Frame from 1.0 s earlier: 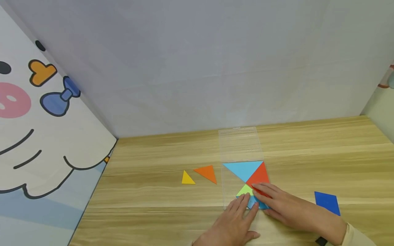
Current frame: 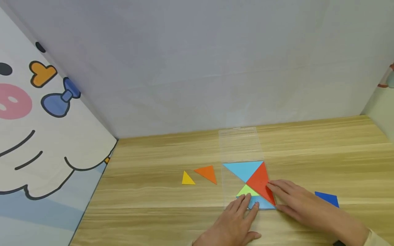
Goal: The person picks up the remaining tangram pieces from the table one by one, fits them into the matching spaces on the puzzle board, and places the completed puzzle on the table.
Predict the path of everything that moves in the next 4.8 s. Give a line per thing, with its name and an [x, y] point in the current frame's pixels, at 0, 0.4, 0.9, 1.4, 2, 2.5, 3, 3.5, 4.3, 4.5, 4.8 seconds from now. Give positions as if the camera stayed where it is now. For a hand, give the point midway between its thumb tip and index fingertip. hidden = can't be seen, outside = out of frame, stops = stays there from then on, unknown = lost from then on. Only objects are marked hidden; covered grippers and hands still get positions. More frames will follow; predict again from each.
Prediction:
right hand: [263, 192] [273, 190] [287, 192] [297, 193] [306, 199] [305, 199] [304, 195] [303, 193] [302, 191] [300, 192] [302, 194]

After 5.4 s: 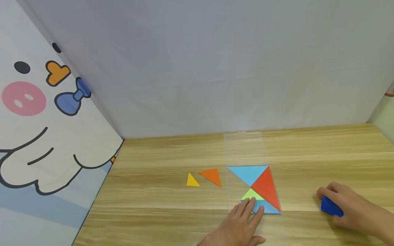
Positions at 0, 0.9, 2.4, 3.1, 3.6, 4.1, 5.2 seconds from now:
dark blue square tangram piece: [332, 206] [314, 197] [283, 192] [273, 194] [267, 192] [262, 193] [255, 193]
small light green triangle tangram piece: [252, 195] [252, 195] [252, 195] [252, 195] [252, 195] [252, 195] [243, 195]
right hand: [314, 202] [298, 194] [271, 188] [262, 191] [257, 190] stops

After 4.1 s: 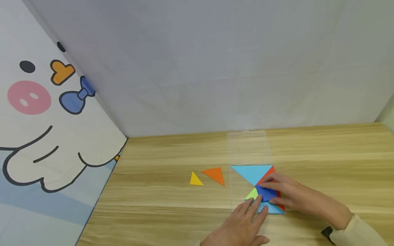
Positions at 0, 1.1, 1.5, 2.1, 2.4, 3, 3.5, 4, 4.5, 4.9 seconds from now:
dark blue square tangram piece: [267, 193] [258, 193] [252, 190] [248, 188] [248, 188] [254, 189] [257, 189] [259, 191] [256, 190] [254, 188]
small light green triangle tangram piece: [253, 194] [247, 194] [246, 195] [243, 196] [242, 196] hidden hidden hidden [262, 193] [262, 193]
left hand: [261, 216] [257, 210] [254, 208] [252, 205] [251, 206] [252, 206] stops
right hand: [258, 189] [260, 191] [260, 190] [260, 191] [260, 191] [260, 191] [259, 192] [258, 193] [257, 194] [261, 198]

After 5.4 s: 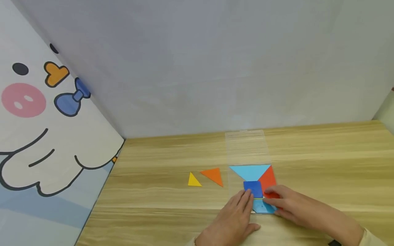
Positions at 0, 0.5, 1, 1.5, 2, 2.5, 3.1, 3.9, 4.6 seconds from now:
dark blue square tangram piece: [253, 189] [252, 189] [244, 185] [241, 184] [241, 186] stops
left hand: [251, 206] [250, 207] [248, 203] [246, 201] [247, 202] [247, 200] [246, 197] [237, 187] [229, 186]

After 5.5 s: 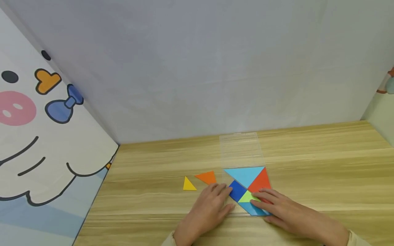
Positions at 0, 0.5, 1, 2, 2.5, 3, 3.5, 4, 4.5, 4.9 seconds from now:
small yellow triangle tangram piece: [188, 185] [188, 185] [189, 184] [191, 181] [192, 183] [192, 184] [193, 186] [195, 183] [200, 182] [205, 182]
left hand: [228, 192] [212, 184] [197, 179] [188, 183] [188, 183] [189, 183] [192, 183] [195, 179] [200, 177] [206, 174]

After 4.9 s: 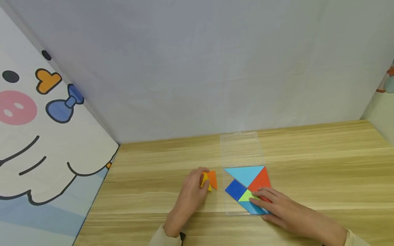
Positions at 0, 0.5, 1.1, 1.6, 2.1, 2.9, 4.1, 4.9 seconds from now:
small yellow triangle tangram piece: [206, 181] [215, 180] [219, 178] [225, 181] [226, 180] stops
left hand: [206, 174] [211, 173] [215, 175] [221, 180] [221, 179] [221, 179] [228, 183] [215, 176]

